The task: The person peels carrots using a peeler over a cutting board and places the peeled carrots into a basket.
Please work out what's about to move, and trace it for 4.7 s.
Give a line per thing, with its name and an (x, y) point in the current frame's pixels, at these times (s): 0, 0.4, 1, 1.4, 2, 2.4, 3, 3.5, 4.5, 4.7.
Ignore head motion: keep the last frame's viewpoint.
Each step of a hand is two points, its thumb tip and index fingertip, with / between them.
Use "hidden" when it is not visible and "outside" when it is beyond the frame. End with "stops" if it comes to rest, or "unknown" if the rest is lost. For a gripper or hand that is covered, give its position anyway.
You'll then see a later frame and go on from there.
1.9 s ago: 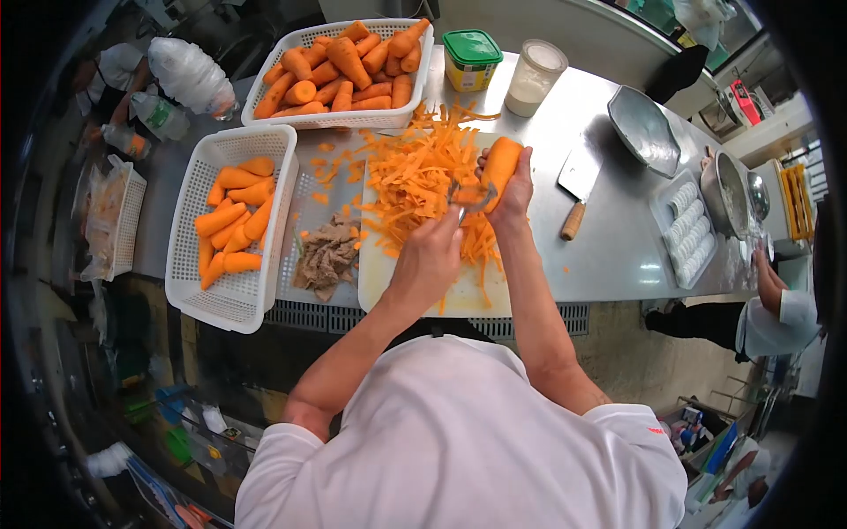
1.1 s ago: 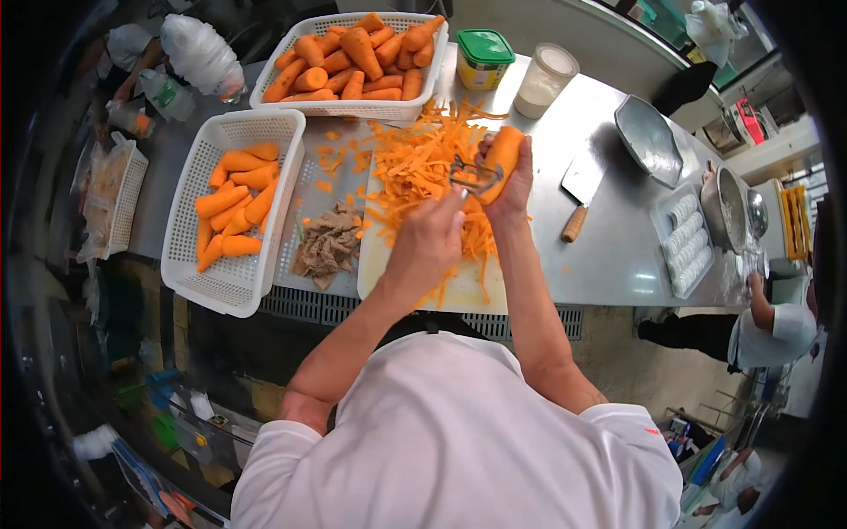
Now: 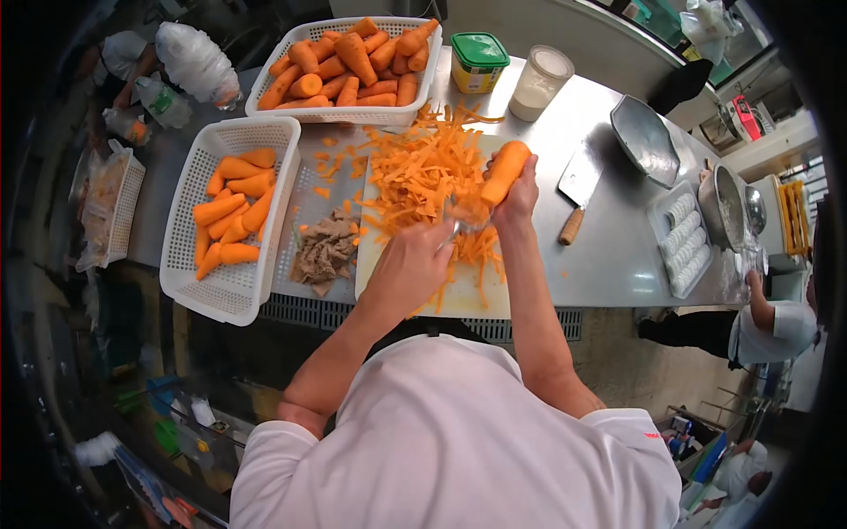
metal Y-shaped peeler: (461, 218) (466, 160) (463, 259) (464, 214) (457, 195) (462, 246) (447, 152) (448, 158) (454, 201) (450, 193)
medium orange carrot: (504, 173) (480, 185) (499, 178) (491, 181) (497, 174) (496, 174) (473, 183) (467, 187) (481, 174) (483, 177)
left hand: (447, 241)/(448, 220) (455, 198)/(454, 176) (448, 261)/(447, 239) (452, 248)/(453, 226) (449, 224)/(449, 199) (450, 260)/(451, 238) (443, 184)/(440, 165) (447, 193)/(445, 171) (449, 241)/(447, 219) (442, 228)/(442, 203)
right hand: (537, 157)/(506, 148) (513, 153)/(479, 148) (528, 154)/(498, 151) (518, 156)/(490, 155) (526, 153)/(492, 147) (525, 154)/(495, 150) (503, 150)/(470, 149) (498, 154)/(466, 151) (509, 153)/(476, 148) (510, 154)/(477, 150)

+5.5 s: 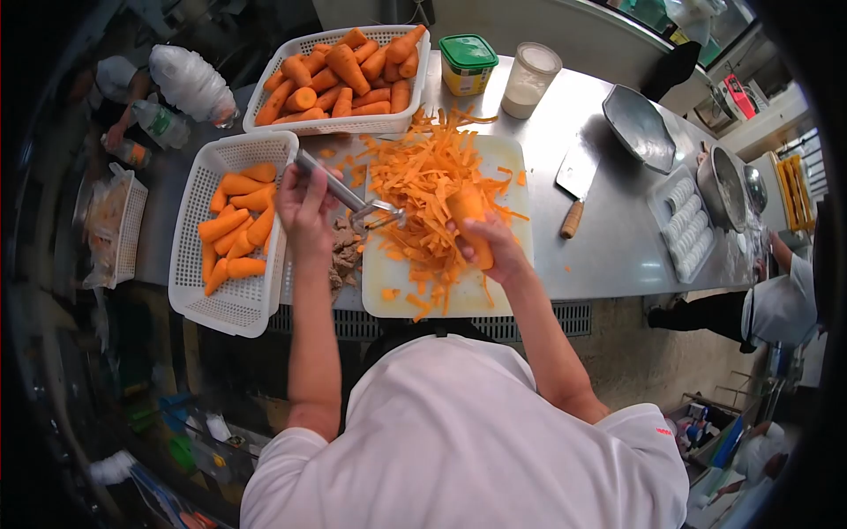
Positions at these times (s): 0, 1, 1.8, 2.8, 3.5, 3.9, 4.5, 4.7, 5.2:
metal Y-shaped peeler: (355, 200) (428, 184) (431, 186) (431, 190) (446, 204) (425, 186) (427, 186) (418, 181) (423, 189)
medium orange carrot: (471, 226) (460, 233) (460, 229) (460, 232) (460, 233) (459, 234) (467, 233) (458, 232) (452, 235)
left hand: (312, 168)/(318, 168) (416, 146)/(411, 157) (422, 153)/(416, 162) (421, 163)/(407, 164) (430, 161)/(420, 164) (423, 160)/(410, 162) (422, 154)/(410, 161) (413, 155)/(402, 161) (412, 160)/(400, 164)
right hand: (471, 222)/(460, 210) (462, 259)/(470, 226) (459, 256)/(466, 220) (468, 262)/(477, 225) (462, 259)/(466, 224) (466, 263)/(472, 231) (459, 246)/(465, 225) (452, 261)/(461, 235) (453, 262)/(461, 225)

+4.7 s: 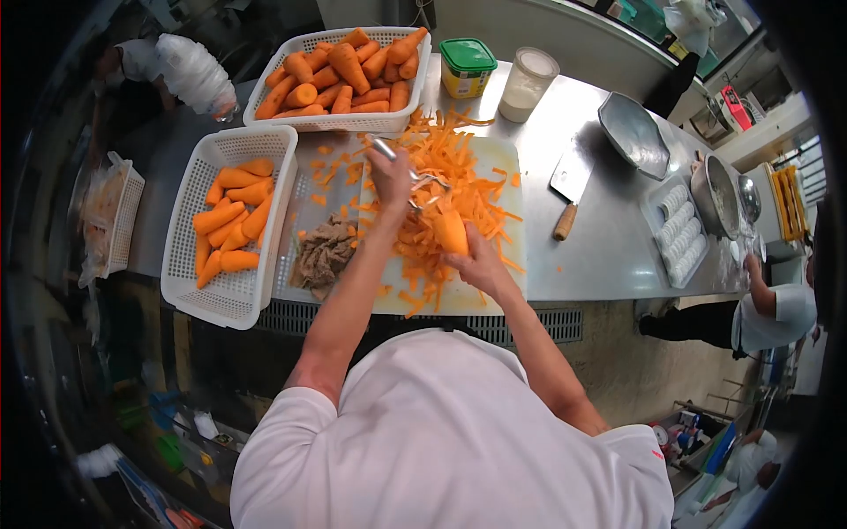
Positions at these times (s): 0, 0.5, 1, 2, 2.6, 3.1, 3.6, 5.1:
metal Y-shaped peeler: (414, 177) (419, 185) (370, 252) (365, 280) (408, 112) (455, 164) (457, 147) (466, 139)
medium orange carrot: (451, 231) (446, 234) (317, 186) (224, 189) stops
large tapered carrot: (348, 66) (348, 66) (348, 66) (338, 60) (430, 154) (496, 153) (493, 167) (482, 181)
left hand: (410, 152)/(399, 157) (409, 156)/(397, 160) (348, 218)/(346, 221) (367, 303)/(353, 283) (408, 148)/(404, 116) (443, 204)/(449, 171) (449, 189)/(453, 158) (461, 177)/(461, 152)
right hand: (446, 257)/(455, 232) (447, 258)/(455, 221) (318, 208)/(322, 168) (348, 74)/(344, 41) (456, 109)/(425, 116) (530, 131)/(494, 125) (523, 140)/(487, 136) (509, 146)/(475, 146)

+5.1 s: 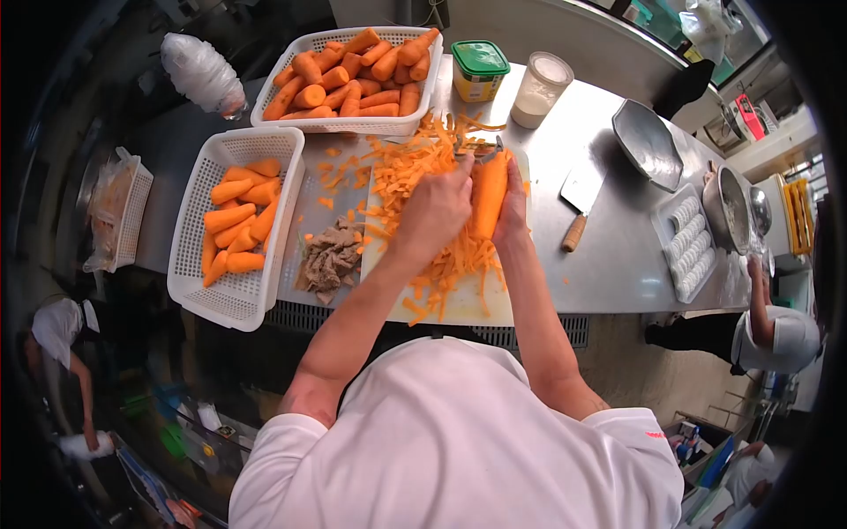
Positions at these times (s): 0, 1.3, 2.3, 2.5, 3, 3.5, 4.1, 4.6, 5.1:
metal Y-shaped peeler: (474, 152) (468, 159) (469, 157) (465, 271) (466, 229) (463, 197) (463, 158) (469, 169) (476, 197)
left hand: (467, 192)/(469, 165) (462, 198)/(466, 169) (459, 193)/(464, 167) (455, 281)/(467, 256) (448, 262)/(460, 234) (450, 233)/(457, 203) (461, 201)/(464, 172) (464, 216)/(470, 189) (467, 229)/(471, 201)

